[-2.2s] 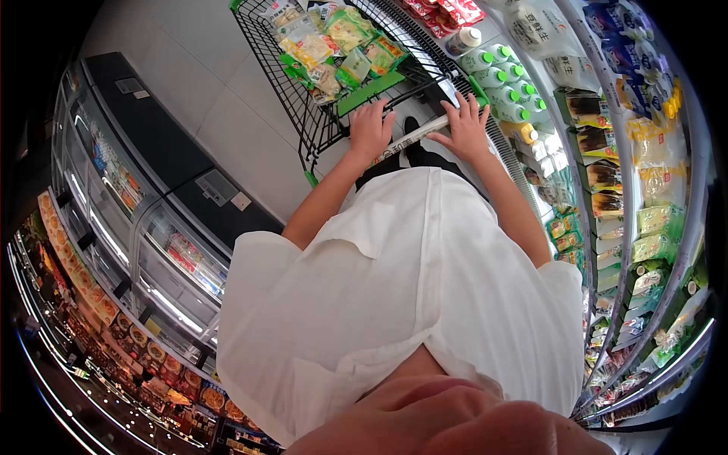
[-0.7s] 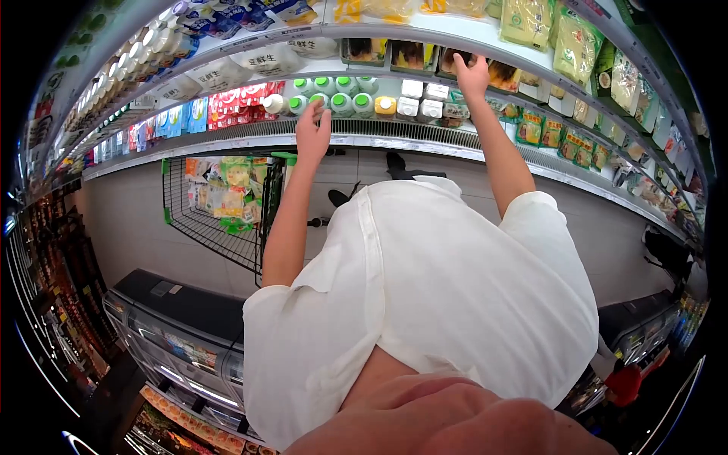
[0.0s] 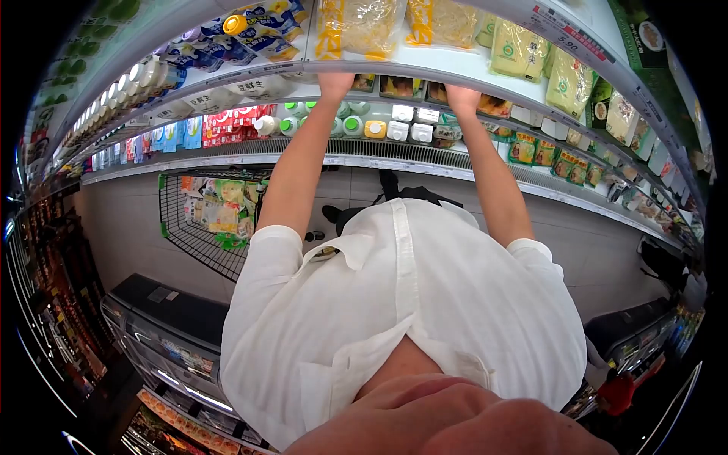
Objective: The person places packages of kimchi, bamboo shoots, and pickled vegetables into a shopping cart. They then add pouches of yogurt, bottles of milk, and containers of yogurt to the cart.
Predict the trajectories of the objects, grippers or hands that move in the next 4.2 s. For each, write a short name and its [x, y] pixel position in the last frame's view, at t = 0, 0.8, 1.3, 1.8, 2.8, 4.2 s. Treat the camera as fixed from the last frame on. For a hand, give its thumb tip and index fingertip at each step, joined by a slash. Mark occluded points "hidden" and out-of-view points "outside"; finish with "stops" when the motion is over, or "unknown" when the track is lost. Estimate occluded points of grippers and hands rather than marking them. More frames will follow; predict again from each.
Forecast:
black shopping cart with green trim: [216, 218] [216, 218] [216, 218] [216, 218] [199, 242] [161, 244]
bamboo shoot pack with yellow stripe: [362, 82] [356, 88] [322, 149] [237, 222] [158, 227] [158, 227]
bamboo shoot pack with green edges: [441, 93] [433, 109] [369, 144] [245, 211] [160, 209] [160, 209]
left hand: [355, 61]/[347, 65] [355, 74]/[347, 69] [317, 164]/[321, 158] [241, 242]/[238, 230] [238, 257]/[237, 251] [193, 246]/[198, 245]
right hand: [444, 69]/[462, 61] [439, 102]/[436, 99] [386, 147]/[379, 149] [269, 224]/[265, 207] [234, 235]/[231, 225] [204, 240]/[202, 217]

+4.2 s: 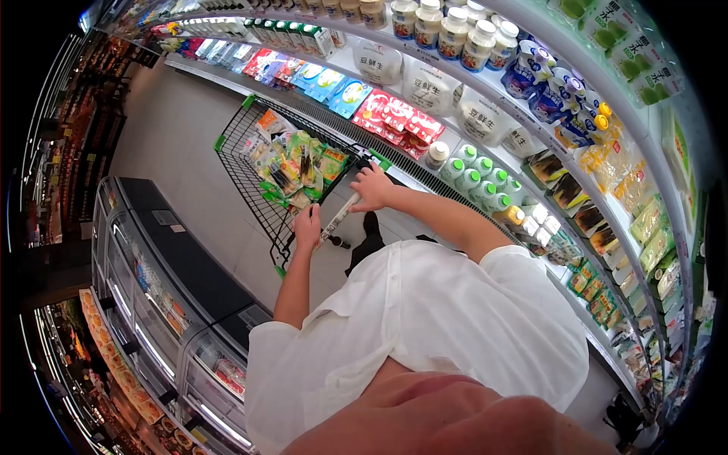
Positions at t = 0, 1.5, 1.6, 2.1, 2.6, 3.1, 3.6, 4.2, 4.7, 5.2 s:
black shopping cart with green trim: [293, 176] [263, 136] stops
blue yogurt pouch with purple cap: [524, 72] [524, 72] [524, 72] [523, 74] [513, 74] [496, 80] [523, 93] [472, 106] [375, 109] [315, 171]
blue yogurt pouch with yellow cap: [581, 123] [581, 123] [581, 123] [581, 130] [574, 129] [578, 165] [565, 127] [514, 128] [416, 111] [331, 154]
left hand: [317, 206]/[316, 207] [382, 125]/[383, 111] [421, 117]/[421, 100] [522, 85]/[509, 61] [522, 97]/[514, 84] [516, 100]/[511, 96] [530, 104]/[528, 104] [477, 108]/[478, 106] [352, 107]/[359, 103] [274, 165]/[280, 163]
right hand: [350, 210]/[356, 186] [522, 161]/[528, 159] [552, 161]/[563, 160] [577, 140]/[588, 141] [559, 137]/[573, 141] [564, 152]/[569, 148] [544, 117]/[543, 116] [503, 129]/[500, 128] [382, 106]/[386, 113] [293, 156]/[299, 156]

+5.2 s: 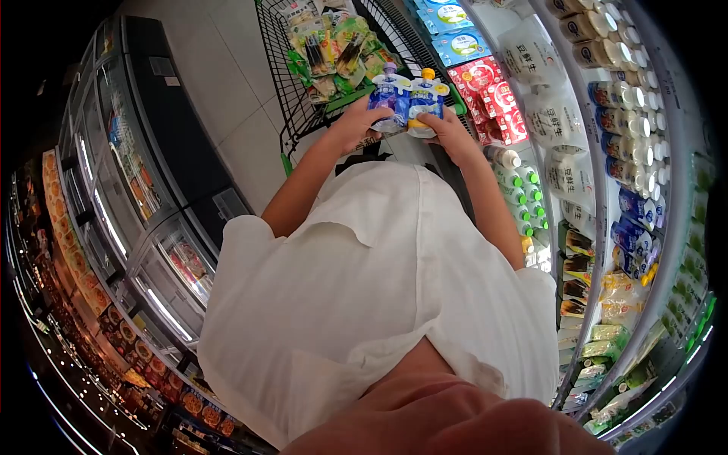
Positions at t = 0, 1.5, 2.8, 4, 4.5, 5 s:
black shopping cart with green trim: [336, 68] [358, 46] [307, 5] outside outside outside
blue yogurt pouch with purple cap: [389, 102] outside stops
blue yogurt pouch with yellow cap: [425, 105] outside stops
left hand: [390, 108]/[392, 104] [373, 87]/[374, 85] [340, 41]/[338, 47] [321, 1]/[324, 2] [559, 10]/[571, 6] [616, 60]/[615, 55]
right hand: [420, 114]/[417, 110] [397, 123]/[415, 88] [368, 67]/[378, 42] [377, 12]/[384, 10] [640, 93]/[645, 102] [623, 88]/[627, 96]

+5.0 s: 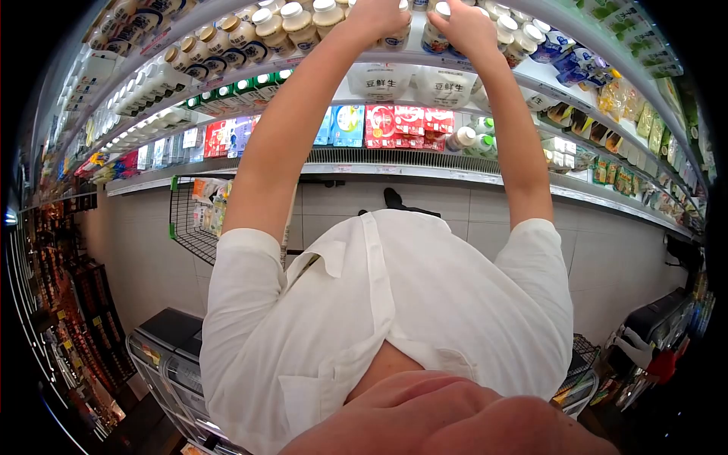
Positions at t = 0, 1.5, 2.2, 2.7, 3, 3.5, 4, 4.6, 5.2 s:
black shopping cart with green trim: [205, 216] [205, 216] [186, 234] [195, 225] [198, 227] [186, 233] [167, 238] [159, 231] [158, 223]
beige yogurt bottle with white cap: [395, 27] [262, 244] [183, 232] stops
yogurt bottle with blue label: [437, 30] [240, 229] [240, 236] stops
left hand: [401, 12]/[395, 6] [237, 251]/[231, 252] [255, 251]/[258, 253] [254, 247]/[255, 244] [246, 244]/[244, 245] [218, 241]/[215, 242] [189, 238]/[189, 237] [172, 235]/[174, 234] [165, 235]/[167, 234]
right hand: [432, 18]/[441, 14] [241, 236]/[234, 229] [269, 215]/[262, 201] [289, 225]/[267, 204] [282, 220]/[255, 204] [249, 217]/[228, 203] [216, 211]/[200, 199] [195, 214]/[183, 198] [179, 222]/[174, 207]

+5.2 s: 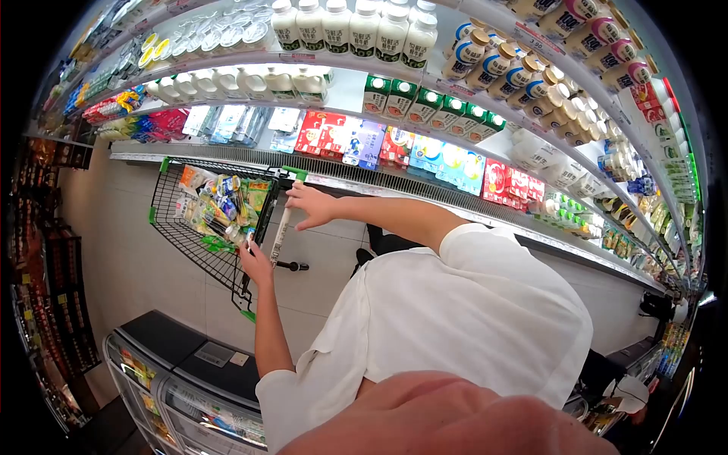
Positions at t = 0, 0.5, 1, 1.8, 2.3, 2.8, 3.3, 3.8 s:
black shopping cart with green trim: [222, 218] [216, 212] [216, 212] [216, 212] [216, 212] [196, 209] [203, 207] [197, 210]
small white milk bottle: [419, 41] [419, 41] [431, 45] [229, 203] [230, 216] [237, 209] stops
beige yogurt bottle with gold cap: [464, 56] [464, 56] [466, 54] [237, 181] [245, 196] [241, 184] stops
left hand: [252, 241]/[247, 240] [426, 74]/[418, 44] [447, 50]/[438, 35] [235, 200]/[224, 197] [235, 215]/[228, 214] [244, 217]/[246, 215] [245, 225]/[249, 227] [233, 230]/[230, 233]
right hand: [298, 231]/[288, 208] [468, 57]/[477, 47] [453, 46]/[470, 46] [226, 189]/[225, 174] [245, 199]/[245, 192] [270, 206]/[266, 193] [273, 209]/[277, 196] [263, 215]/[260, 195]

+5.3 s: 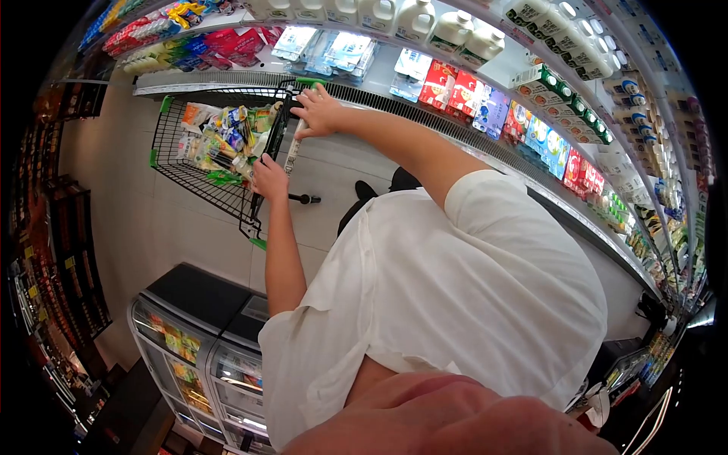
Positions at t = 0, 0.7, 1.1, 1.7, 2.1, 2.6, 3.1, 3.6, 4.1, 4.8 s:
black shopping cart with green trim: [225, 150] [223, 140] [222, 140] [228, 133] [228, 133] [228, 133] [228, 133] [228, 133] [228, 133] [208, 125]
white milk jug with handle: [415, 20] [415, 20] [415, 20] [415, 20] [422, 14] [406, 2] [248, 38] [184, 130] [196, 118] [168, 100]
white milk jug with green label: [450, 33] [450, 33] [450, 33] [450, 28] [454, 25] [441, 32] [312, 38] [197, 104] [206, 99] [172, 86]
left hand: [265, 154]/[261, 159] [258, 146]/[256, 150] [264, 129]/[245, 130] [428, 27]/[420, 24] [431, 12]/[430, 15] [418, 9]/[418, 10] [295, 43]/[315, 45] [204, 120]/[209, 122] [227, 110]/[234, 114] [249, 136]/[250, 133]
right hand: [296, 140]/[293, 108] [300, 135]/[294, 111] [413, 127]/[415, 127] [457, 31]/[468, 24] [459, 33]/[458, 28] [440, 50]/[441, 49] [361, 61]/[362, 63] [223, 109]/[228, 108] [244, 98]/[254, 87] [272, 114]/[274, 107]

